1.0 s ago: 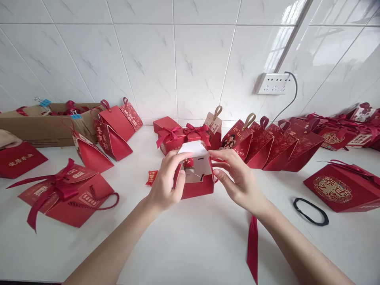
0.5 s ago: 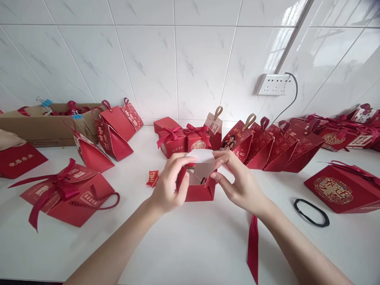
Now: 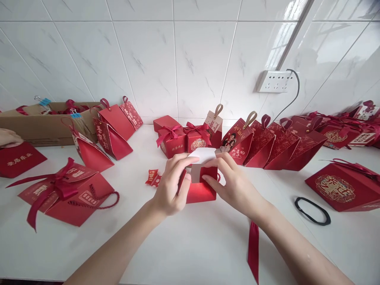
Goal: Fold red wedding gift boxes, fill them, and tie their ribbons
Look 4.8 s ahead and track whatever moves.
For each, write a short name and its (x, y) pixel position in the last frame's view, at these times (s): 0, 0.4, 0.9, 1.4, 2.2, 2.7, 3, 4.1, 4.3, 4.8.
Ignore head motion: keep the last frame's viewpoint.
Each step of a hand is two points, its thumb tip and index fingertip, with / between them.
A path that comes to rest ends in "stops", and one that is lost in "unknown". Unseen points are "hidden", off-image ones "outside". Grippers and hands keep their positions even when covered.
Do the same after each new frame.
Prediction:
red gift box with gold emblem and cord handle: (199, 179) (198, 180) (197, 180) (197, 179) (197, 178) (200, 159) (201, 162) (205, 169) (205, 169) (192, 147)
left hand: (187, 174)/(199, 161) (190, 183)/(200, 161) (191, 178)/(196, 172) (192, 173)/(195, 171) (193, 173)/(203, 165) (207, 183)/(184, 146) (197, 181)/(186, 144) (195, 185)/(201, 155) (196, 186)/(199, 153) (198, 174)/(162, 148)
right hand: (208, 175)/(204, 170) (211, 173)/(201, 163) (203, 185)/(198, 186) (203, 182)/(199, 186) (209, 177)/(201, 165) (216, 163)/(218, 153) (227, 161)/(225, 147) (211, 172)/(211, 162) (209, 172)/(216, 152) (243, 140)/(220, 144)

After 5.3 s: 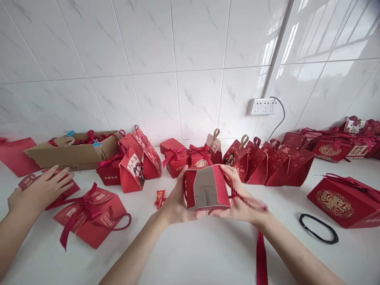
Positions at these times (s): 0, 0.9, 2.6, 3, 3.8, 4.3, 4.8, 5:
red gift box with gold emblem and cord handle: (207, 188) (206, 192) (207, 200) (225, 217) (224, 210) (232, 228) (213, 209) (210, 205)
red and orange wrapped candies: (160, 199) (160, 199) (201, 173) hidden hidden hidden hidden hidden
dark red square candy packet: hidden hidden (168, 190) (168, 190) (167, 236) stops
small red and white wrapped candy: hidden hidden hidden (188, 186) (188, 186) (203, 181) (209, 202) hidden
left hand: (204, 207)/(192, 167) (191, 187)/(194, 170) (186, 193)/(189, 175) (206, 217)/(208, 184) (206, 212)/(207, 181) (210, 223)/(214, 189) (192, 191)/(199, 177) (185, 182)/(196, 175)
right hand: (212, 213)/(220, 163) (221, 181)/(216, 166) (195, 174)/(200, 174) (183, 185)/(176, 183) (208, 177)/(210, 175) (193, 188)/(199, 186) unknown

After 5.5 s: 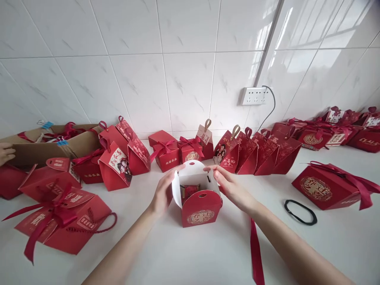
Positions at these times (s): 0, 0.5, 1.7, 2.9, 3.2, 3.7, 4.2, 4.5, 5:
red gift box with gold emblem and cord handle: (198, 198) (199, 199) (195, 203) (198, 219) (198, 219) (195, 211) stops
long red satin ribbon: (255, 241) (255, 241) (255, 241) outside outside outside outside outside (186, 283)
left hand: (175, 170)/(186, 164) (190, 183)/(190, 169) (188, 181)/(187, 168) outside outside/(28, 220) (167, 192)/(159, 202) (170, 187)/(156, 196) (175, 184)/(167, 190) (179, 182)/(168, 189)
right hand: (212, 169)/(203, 172) (204, 182)/(211, 169) (209, 194)/(203, 183) outside (200, 247)/(198, 257) (188, 183)/(183, 187) (187, 183)/(181, 187) (183, 184)/(184, 192) (191, 175)/(185, 180)

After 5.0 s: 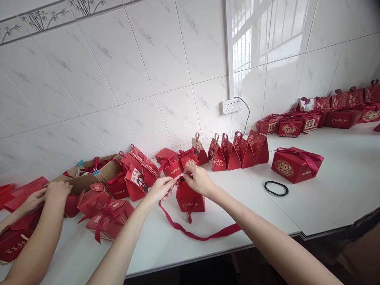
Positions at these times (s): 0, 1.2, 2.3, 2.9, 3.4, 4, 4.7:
red gift box with gold emblem and cord handle: (191, 195) (192, 200) (191, 202) (194, 202) stops
long red satin ribbon: (190, 234) (192, 234) (191, 232) (190, 229) (181, 218) (198, 180) (187, 181)
left hand: (179, 180)/(174, 187) (193, 177)/(190, 186) (200, 178)/(195, 186) (181, 176)/(180, 171) (182, 206)/(182, 209) (153, 197)/(147, 205) (147, 175)/(152, 168)
right hand: (187, 175)/(184, 179) (202, 181)/(201, 172) (198, 173)/(201, 181) (201, 170)/(201, 176) (195, 142)/(198, 149) (226, 124)/(223, 130) (226, 134)/(226, 141)

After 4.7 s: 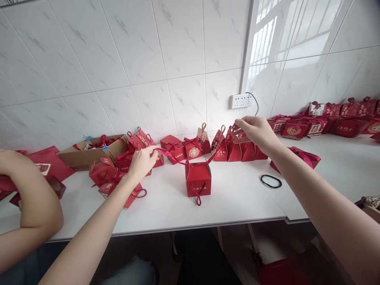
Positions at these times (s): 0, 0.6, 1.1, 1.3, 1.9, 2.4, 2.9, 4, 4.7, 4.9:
long red satin ribbon: (190, 163) (199, 134) (202, 136) (196, 134) (195, 147) (194, 150) (199, 162) (200, 171) (202, 175) (205, 174)
left hand: (156, 152)/(159, 147) (198, 133)/(195, 125) (206, 141)/(206, 144) (204, 132)/(196, 146) (200, 144)/(198, 147) (195, 147)/(196, 148) (176, 161)/(175, 162) (165, 175)/(162, 179) (163, 176)/(159, 166) (189, 181)/(187, 180)
right hand: (234, 122)/(234, 129) (203, 110)/(206, 120) (196, 107)/(201, 117) (190, 111)/(192, 116) (198, 141)/(204, 156) (197, 151)/(194, 155) (222, 157)/(221, 159) (236, 165)/(247, 164) (246, 172)/(249, 159) (219, 174)/(222, 174)

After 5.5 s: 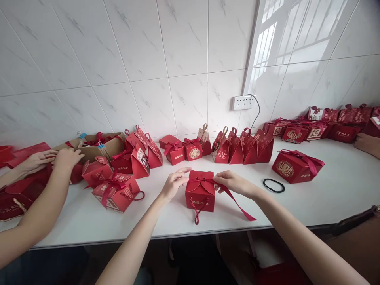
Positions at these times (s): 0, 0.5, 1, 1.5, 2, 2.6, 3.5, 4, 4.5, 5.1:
red gift box with gold emblem and cord handle: (201, 192) (204, 194) (206, 196) (206, 198) (206, 197) (208, 198) (209, 200) stops
left hand: (189, 179)/(182, 187) (189, 180)/(184, 189) (191, 183)/(189, 181) (191, 184)/(188, 190) (199, 171)/(198, 172) (203, 177)/(204, 186) (201, 178)/(201, 188) (203, 180)/(206, 188) (201, 180)/(200, 191) (191, 185)/(194, 192)
right hand: (209, 177)/(216, 188) (215, 177)/(221, 187) (201, 176)/(201, 184) (204, 179)/(200, 179) (204, 179)/(200, 183) (208, 178)/(204, 181) (210, 178)/(207, 179) (212, 177)/(213, 181) (210, 182)/(209, 185) (221, 182)/(220, 190)

